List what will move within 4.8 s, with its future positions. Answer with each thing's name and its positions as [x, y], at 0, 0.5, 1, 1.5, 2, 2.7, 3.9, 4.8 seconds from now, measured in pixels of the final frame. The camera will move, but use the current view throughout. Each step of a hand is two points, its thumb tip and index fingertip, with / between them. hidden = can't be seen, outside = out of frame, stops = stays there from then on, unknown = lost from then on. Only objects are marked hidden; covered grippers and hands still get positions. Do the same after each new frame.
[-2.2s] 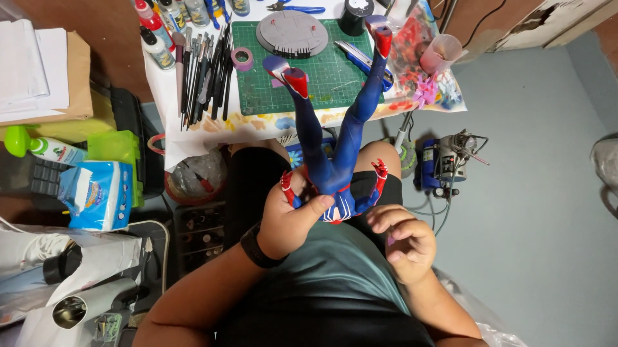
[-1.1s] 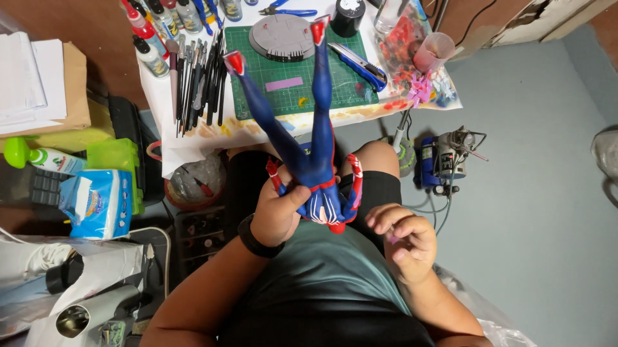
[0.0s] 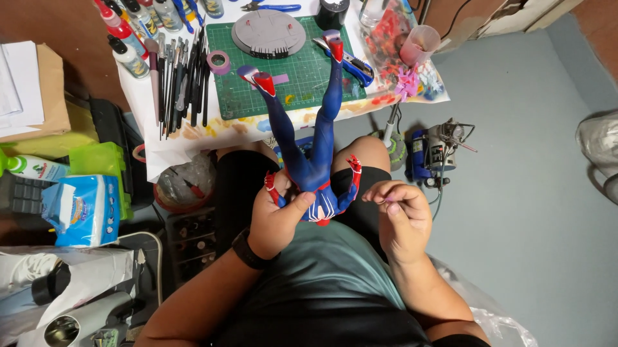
large Spider-Man figure: [312, 177] [309, 173] [317, 174] [322, 174] [323, 174] [306, 169] [351, 202] [353, 186]
small piece of purple masking tape: [389, 200] [386, 148] hidden hidden hidden [386, 155] [340, 157] [310, 141]
left hand: [310, 194]/[306, 170] [317, 188]/[307, 165] [319, 187]/[302, 162] [321, 189]/[305, 162] [320, 189]/[306, 161] [306, 183]/[302, 166] [307, 169]/[332, 160] [329, 169]/[344, 158]
right hand: [392, 205]/[391, 200] [349, 181]/[390, 152] [343, 158]/[383, 132] [346, 159]/[387, 136] [350, 156]/[392, 138] [383, 169]/[392, 158] [355, 170]/[343, 151] [343, 153]/[324, 139]

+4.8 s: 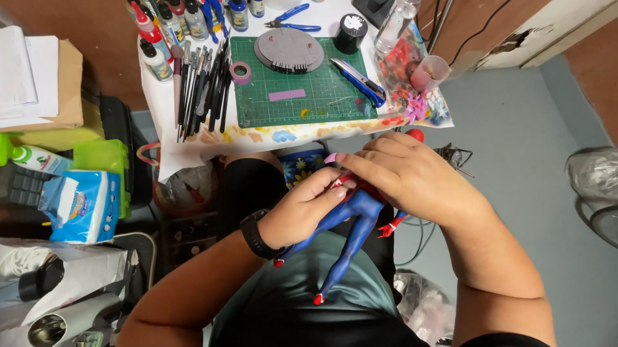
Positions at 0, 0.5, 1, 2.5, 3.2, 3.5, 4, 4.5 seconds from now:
large Spider-Man figure: [364, 203] [358, 208] [354, 212] stops
small piece of purple masking tape: [330, 158] [369, 196] [350, 197] [347, 192] [347, 196] stops
left hand: [340, 185]/[355, 176] [341, 197]/[350, 198] [343, 200]/[353, 198] [343, 199]/[351, 197] [344, 194]/[347, 197] [346, 195]/[347, 197] [343, 198]/[344, 201] [345, 199]/[342, 203]
right hand: [361, 172]/[343, 157] [376, 197]/[379, 192] [356, 192]/[362, 189] [355, 187]/[358, 186] [356, 193]/[360, 190] [354, 195]/[362, 193] [355, 197]/[361, 194] [359, 193]/[360, 191]

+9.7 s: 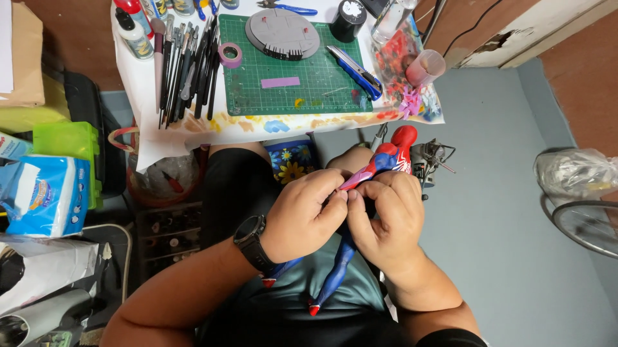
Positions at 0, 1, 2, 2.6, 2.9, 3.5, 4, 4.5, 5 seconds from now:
large Spider-Man figure: [353, 206] [352, 207] [352, 207] [354, 208] [356, 206] [355, 207] [345, 200] [347, 193] [348, 194]
small piece of purple masking tape: [346, 187] [348, 190] [348, 187] [346, 185] [348, 183] [347, 182] [338, 173] [336, 169] [334, 175]
left hand: [342, 189]/[341, 198] [344, 189]/[345, 197] [346, 187]/[346, 194] [343, 187]/[340, 197] [344, 185]/[339, 198] [341, 185]/[338, 197] [332, 172]/[334, 186] [333, 170]/[337, 182] [333, 173]/[340, 187]
right hand: [354, 192]/[359, 195] [355, 194]/[359, 198] [357, 191]/[359, 198] [374, 184]/[376, 195] [369, 184]/[376, 176] [353, 181]/[354, 169] [344, 180]/[349, 176] [344, 173]/[347, 176] [348, 170]/[351, 176]

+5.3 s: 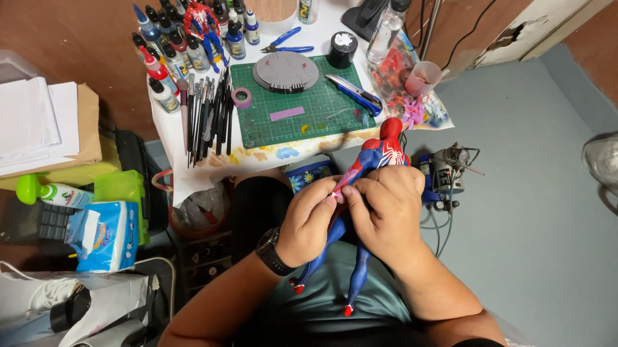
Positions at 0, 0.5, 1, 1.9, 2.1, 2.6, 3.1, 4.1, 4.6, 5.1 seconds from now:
large Spider-Man figure: [351, 208] [353, 209] [362, 217] [368, 224] [368, 225] [368, 227] [364, 226] [335, 216] [323, 212] [331, 213]
small piece of purple masking tape: [337, 193] [336, 195] [335, 194] [341, 194] [342, 195] [343, 196] [340, 196] [322, 189] [316, 195] [324, 191]
left hand: [335, 190]/[346, 200] [333, 192]/[345, 202] [330, 196]/[341, 204] [335, 192]/[340, 205] [339, 194]/[344, 205] [341, 196]/[345, 205] [338, 195]/[344, 203] [323, 191]/[327, 205] [316, 195]/[321, 200] [317, 176]/[319, 176]
right hand: [345, 186]/[353, 190] [342, 189]/[353, 191] [335, 182]/[340, 182] [342, 195]/[348, 189] [340, 198]/[348, 190] [343, 200]/[350, 191] [354, 187]/[353, 184] [368, 197]/[363, 172] [355, 203]/[353, 188] [373, 180]/[373, 172]

